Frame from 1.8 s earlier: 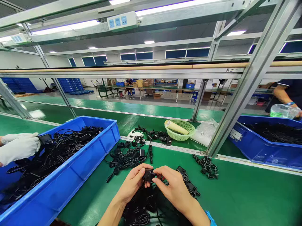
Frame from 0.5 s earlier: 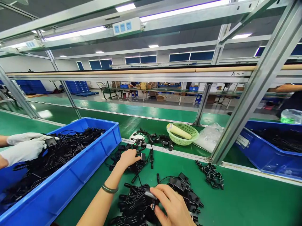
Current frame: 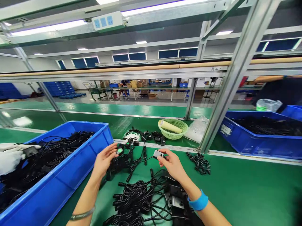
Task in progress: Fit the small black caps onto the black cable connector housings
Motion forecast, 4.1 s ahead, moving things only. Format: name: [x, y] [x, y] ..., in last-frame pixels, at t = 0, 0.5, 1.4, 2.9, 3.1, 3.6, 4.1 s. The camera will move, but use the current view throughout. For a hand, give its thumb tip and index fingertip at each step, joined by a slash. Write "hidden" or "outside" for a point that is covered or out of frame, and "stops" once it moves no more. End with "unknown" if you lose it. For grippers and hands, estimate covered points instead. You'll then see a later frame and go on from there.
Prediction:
black connector housing with cable: [159, 154] [157, 165] [172, 166] hidden hidden hidden hidden
black connector housing with cable: [119, 151] [121, 169] [143, 147] [162, 166] [162, 165] [165, 164] hidden
left hand: [118, 152]/[118, 145] [117, 165]/[125, 160] [141, 148]/[146, 146] [165, 174]/[166, 165] [165, 173]/[166, 164] [165, 168]/[165, 162] [130, 170]/[141, 159]
right hand: [157, 157]/[157, 152] [158, 169]/[155, 163] [172, 165]/[170, 162] [169, 166]/[169, 168] [171, 168]/[168, 165] [178, 163]/[180, 167] [200, 168]/[196, 168]

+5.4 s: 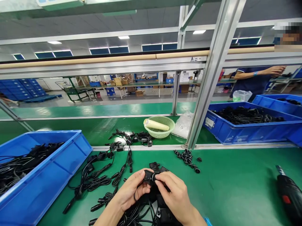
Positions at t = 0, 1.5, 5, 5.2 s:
black connector housing with cable: [148, 178] [158, 157] hidden hidden
left hand: [148, 172]/[153, 171] [124, 170]/[127, 165] [168, 175]/[167, 163] [169, 175]/[168, 165]
right hand: [159, 181]/[156, 179] [159, 159]/[160, 154] [182, 166]/[178, 162] [178, 168]/[176, 165]

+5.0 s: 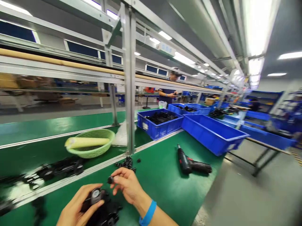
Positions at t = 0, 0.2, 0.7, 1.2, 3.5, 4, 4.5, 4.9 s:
black connector housing with cable: [93, 199] [90, 202] [90, 205] [93, 206] hidden hidden hidden hidden
small black cap: [110, 180] [108, 187] [99, 198] hidden hidden hidden hidden hidden
left hand: [101, 201]/[100, 187] [102, 200]/[101, 189] [104, 205]/[104, 193] [101, 209]/[105, 195] outside outside outside outside
right hand: [113, 181]/[112, 178] [110, 186]/[109, 183] [106, 195]/[101, 196] [102, 201]/[107, 201] [100, 218]/[94, 212] unknown

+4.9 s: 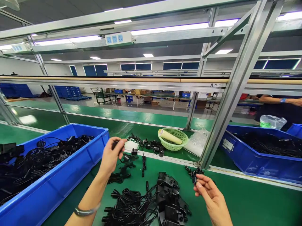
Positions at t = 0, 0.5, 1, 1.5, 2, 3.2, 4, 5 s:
black connector housing with cable: [116, 146] [148, 190] [146, 192] [147, 193] [146, 162] hidden hidden hidden
black connector housing with cable: hidden [126, 179] [126, 179] [126, 179] hidden hidden [154, 207] hidden
small black cap: [195, 180] [155, 191] [153, 192] hidden hidden hidden hidden hidden
small black cap: hidden hidden hidden hidden hidden [203, 180] [161, 207] hidden
left hand: [123, 142]/[120, 141] [149, 198]/[152, 186] [148, 199]/[152, 187] [148, 197]/[152, 186] [151, 167]/[148, 149] unknown
right hand: [197, 183]/[195, 178] [162, 191]/[157, 191] [155, 192]/[155, 194] [154, 185]/[158, 196] [149, 161]/[153, 160] [199, 186]/[204, 184] [168, 212]/[164, 210] [181, 196]/[186, 217]

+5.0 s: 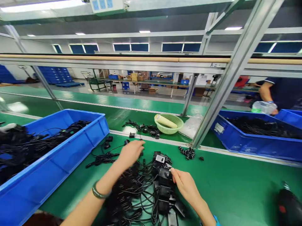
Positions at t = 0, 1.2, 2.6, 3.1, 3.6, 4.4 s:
black connector housing with cable: [126, 143] [155, 174] [160, 167] hidden hidden hidden
black connector housing with cable: [109, 139] [109, 139] [109, 139] [109, 139] [109, 139] [91, 130]
small black cap: hidden hidden hidden [190, 153] [190, 162] [187, 170]
left hand: [142, 149]/[143, 145] [151, 176]/[154, 159] [157, 169]/[161, 160] [161, 183]/[161, 156] [119, 145]/[125, 139] [94, 130]/[88, 124]
right hand: [172, 168]/[175, 183] [175, 168]/[173, 166] [168, 162]/[170, 176] [189, 160]/[189, 156] [186, 164]/[187, 159] [189, 171]/[184, 165]

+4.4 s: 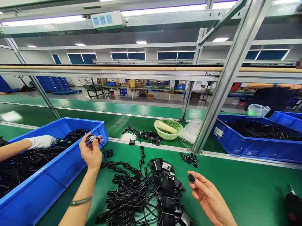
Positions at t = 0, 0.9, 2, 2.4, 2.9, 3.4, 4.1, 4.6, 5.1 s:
black connector housing with cable: [91, 139] [153, 187] [157, 165] stops
black connector housing with cable: [109, 153] [109, 153] [109, 153] [109, 153] [120, 159] [132, 166] [153, 193] [155, 198] [150, 157]
small black cap: [192, 178] [158, 187] hidden hidden hidden hidden hidden hidden hidden
small black cap: hidden hidden hidden [195, 162] [191, 163] [171, 176] [159, 192] hidden hidden
left hand: [95, 139]/[88, 133] [158, 196]/[159, 180] [154, 155]/[154, 158] [134, 154]/[137, 152] [111, 157]/[113, 148] [134, 160]/[139, 162] [162, 204]/[161, 188] [153, 204]/[161, 190] [148, 161]/[150, 153]
right hand: [194, 179]/[188, 173] [164, 189]/[160, 188] [185, 185]/[184, 198] [197, 165]/[195, 162] [192, 166]/[190, 162] [173, 176]/[171, 174] [163, 195]/[161, 193] [161, 196]/[162, 198] [177, 189]/[176, 196]

